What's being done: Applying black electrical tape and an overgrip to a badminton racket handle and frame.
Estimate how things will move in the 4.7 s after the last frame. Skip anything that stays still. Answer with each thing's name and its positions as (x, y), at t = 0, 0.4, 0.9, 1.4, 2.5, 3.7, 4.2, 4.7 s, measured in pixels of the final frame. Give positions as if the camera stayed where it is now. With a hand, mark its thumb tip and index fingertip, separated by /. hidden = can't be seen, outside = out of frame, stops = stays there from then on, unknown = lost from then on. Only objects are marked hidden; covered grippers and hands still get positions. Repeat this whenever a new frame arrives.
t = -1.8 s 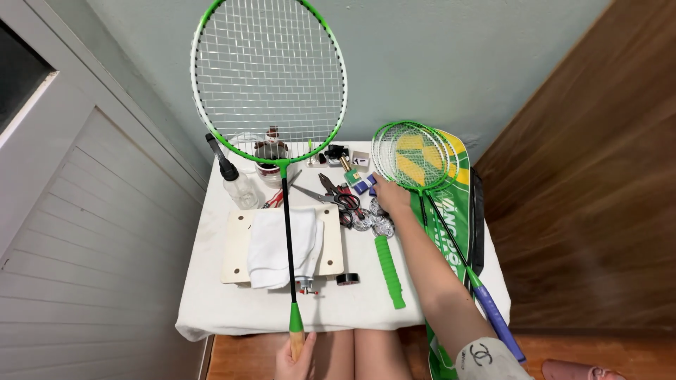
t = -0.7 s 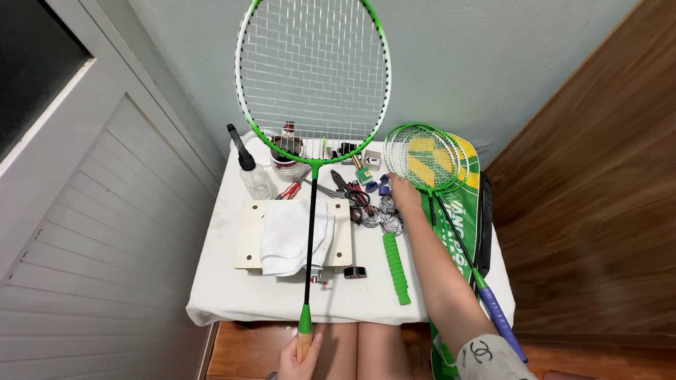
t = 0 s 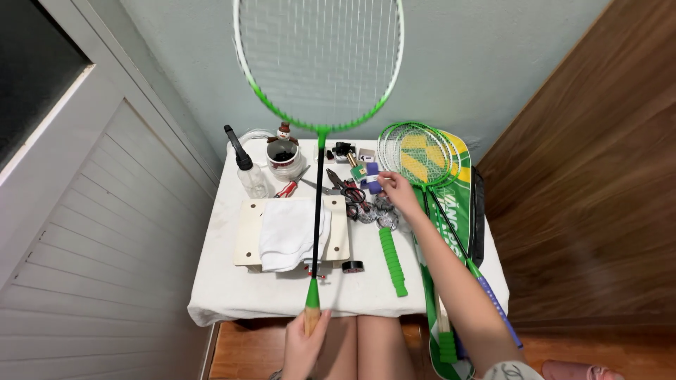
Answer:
green and white badminton racket with wooden handle: (320, 179) (330, 166) (343, 177) (360, 183) (394, 205) (340, 165) (295, 172) (281, 178)
purple overgrip strip: (372, 178) (370, 242) (381, 269) (370, 285) (381, 301) (358, 256) (347, 260) (336, 265)
small white wrapper band: (372, 178) (369, 244) (385, 271) hidden (380, 303) (365, 263) (357, 253) (362, 262)
left hand: (327, 313)/(323, 328) (345, 263)/(350, 262) (369, 285)/(371, 278) (369, 296)/(366, 282) (364, 310)/(366, 300) (347, 265)/(348, 257) (334, 271)/(337, 262) (320, 277)/(322, 267)
right hand: (379, 179)/(378, 176) (383, 244)/(374, 230) (391, 288)/(388, 281) (387, 286)/(385, 271) (378, 279)/(372, 284) (374, 273)/(363, 281) (390, 240)/(380, 248) (369, 246)/(372, 233)

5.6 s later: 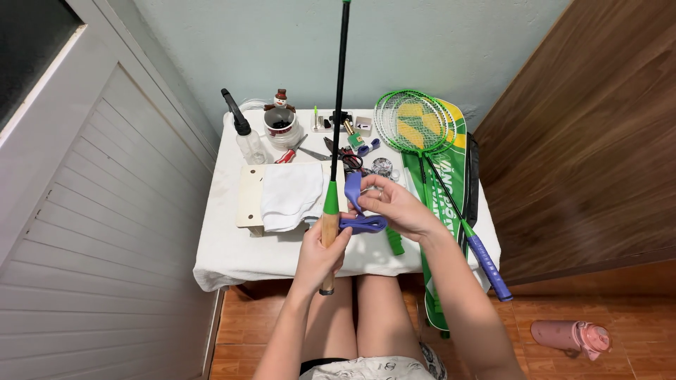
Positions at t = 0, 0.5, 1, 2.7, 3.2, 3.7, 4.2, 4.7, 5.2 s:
green and white badminton racket with wooden handle: (337, 132) (296, 116) (354, 95) (232, 40) (339, 85) (347, 99) (364, 113) stops
purple overgrip strip: (359, 214) (394, 192) (382, 200) (352, 209) (378, 212) (414, 195) (382, 206) stops
left hand: (350, 229)/(353, 219) (338, 214)/(338, 191) (376, 196)/(369, 193) (288, 93)/(285, 97) (361, 187)/(356, 187) (366, 202)/(360, 191) (335, 202)/(366, 211) (351, 204)/(364, 213) (350, 203)/(365, 216)
right hand: (363, 201)/(359, 190) (400, 159)/(391, 132) (395, 155)/(388, 126) unknown

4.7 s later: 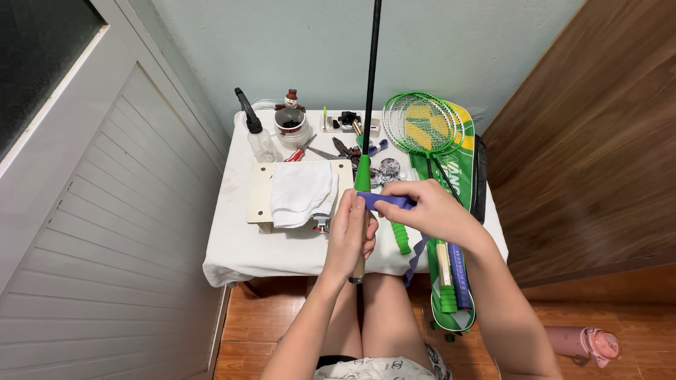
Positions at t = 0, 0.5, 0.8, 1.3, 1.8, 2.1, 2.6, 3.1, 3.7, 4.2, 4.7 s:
green and white badminton racket with wooden handle: (369, 114) (370, 115) (360, 115) (386, 124) (409, 122) (381, 106) (356, 108) (372, 115) (372, 120) (365, 119) (377, 124)
purple overgrip strip: (389, 202) (389, 202) (382, 200) (373, 214) (383, 215) (371, 194) (370, 195) (367, 206) (369, 212) (359, 210) (366, 214)
left hand: (358, 198)/(370, 208) (358, 198)/(371, 211) (351, 197)/(367, 207) (354, 207)/(377, 227) (363, 206)/(393, 228) (377, 213)/(364, 190) (362, 209)/(352, 186) (358, 217)/(373, 206) (352, 216)/(380, 209) (375, 221)/(370, 203) (374, 216)/(370, 221)
right hand: (378, 207)/(388, 211) (378, 207)/(387, 209) (378, 203)/(382, 202) (376, 208)/(363, 189) (391, 215)/(373, 203) (372, 194)/(368, 181) (387, 198)/(385, 192) (381, 196)/(380, 203) (384, 206)/(381, 204) (374, 211)/(371, 206) (378, 213)/(375, 210)

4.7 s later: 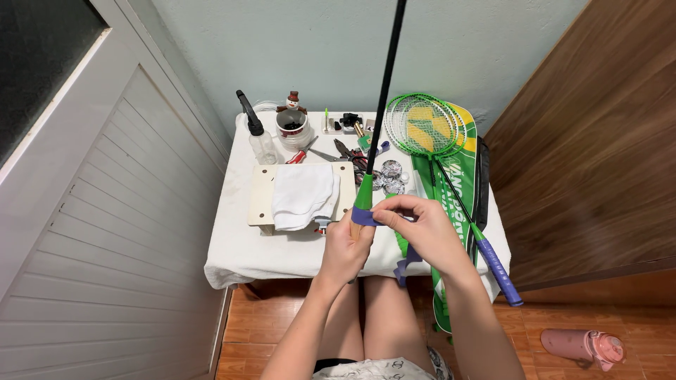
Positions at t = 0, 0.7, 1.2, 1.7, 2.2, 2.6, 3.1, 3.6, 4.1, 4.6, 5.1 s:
green and white badminton racket with wooden handle: (377, 127) (384, 126) (396, 117) (369, 113) (379, 115) (395, 106) (366, 106) (381, 113) (394, 110) (375, 109) (378, 108)
purple overgrip strip: (365, 217) (365, 217) (368, 203) (365, 205) (366, 208) (370, 191) (366, 192) (372, 202) (371, 194) stops
left hand: (374, 219)/(369, 224) (381, 235)/(373, 241) (362, 209)/(372, 217) (343, 200)/(371, 223) (344, 197)/(377, 237) (361, 204)/(371, 227) (349, 201)/(369, 229) (354, 205)/(374, 244) (363, 207)/(371, 234) (358, 206)/(365, 228) (360, 207)/(366, 229)
right hand: (378, 216)/(375, 213) (368, 214)/(353, 203) (369, 209)/(378, 198) (376, 206)/(369, 193) (369, 209)/(362, 201) (376, 198)/(380, 189) (378, 191)/(372, 188) (381, 199)/(360, 184) (373, 203)/(373, 187) (381, 205)/(379, 205) (385, 204)/(384, 207)

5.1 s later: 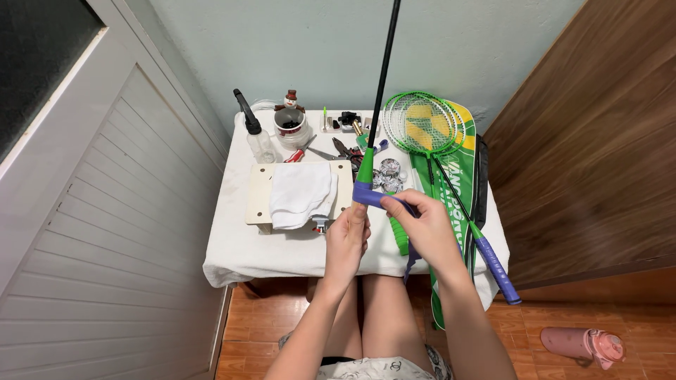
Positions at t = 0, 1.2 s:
left hand: (359, 207)/(365, 229) (343, 208)/(366, 245)

